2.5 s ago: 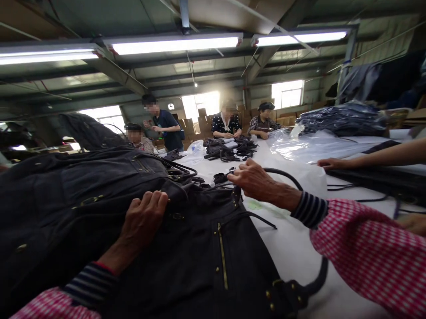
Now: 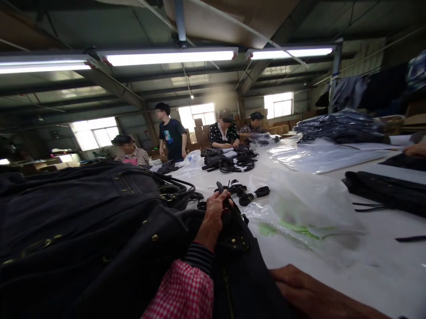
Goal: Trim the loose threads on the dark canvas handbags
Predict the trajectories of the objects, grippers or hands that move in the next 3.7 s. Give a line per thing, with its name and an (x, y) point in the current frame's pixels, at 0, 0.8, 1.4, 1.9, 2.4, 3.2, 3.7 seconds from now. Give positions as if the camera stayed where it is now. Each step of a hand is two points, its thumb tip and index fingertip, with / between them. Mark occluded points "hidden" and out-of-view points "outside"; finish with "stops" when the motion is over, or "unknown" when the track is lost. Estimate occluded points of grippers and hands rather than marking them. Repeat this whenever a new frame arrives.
dark canvas handbag with brass zipper: (223, 275) (221, 282) (230, 305) outside outside (231, 315) outside
left hand: (230, 187)/(229, 194) (221, 184)/(222, 193) (223, 189)/(221, 193) (273, 286)/(283, 296) unknown
right hand: (271, 287)/(271, 299) (239, 215)/(235, 213) outside outside unknown

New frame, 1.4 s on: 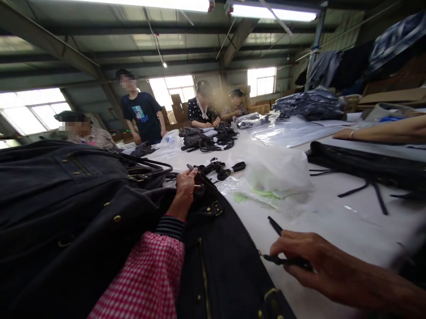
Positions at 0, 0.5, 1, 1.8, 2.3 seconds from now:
dark canvas handbag with brass zipper: (203, 261) (203, 297) outside (204, 269) (199, 279)
left hand: (198, 167)/(197, 171) (239, 241)/(246, 246) unknown
right hand: (292, 268)/(276, 266) (333, 293)/(309, 285) outside (253, 233)/(242, 242) (244, 234)/(242, 242)

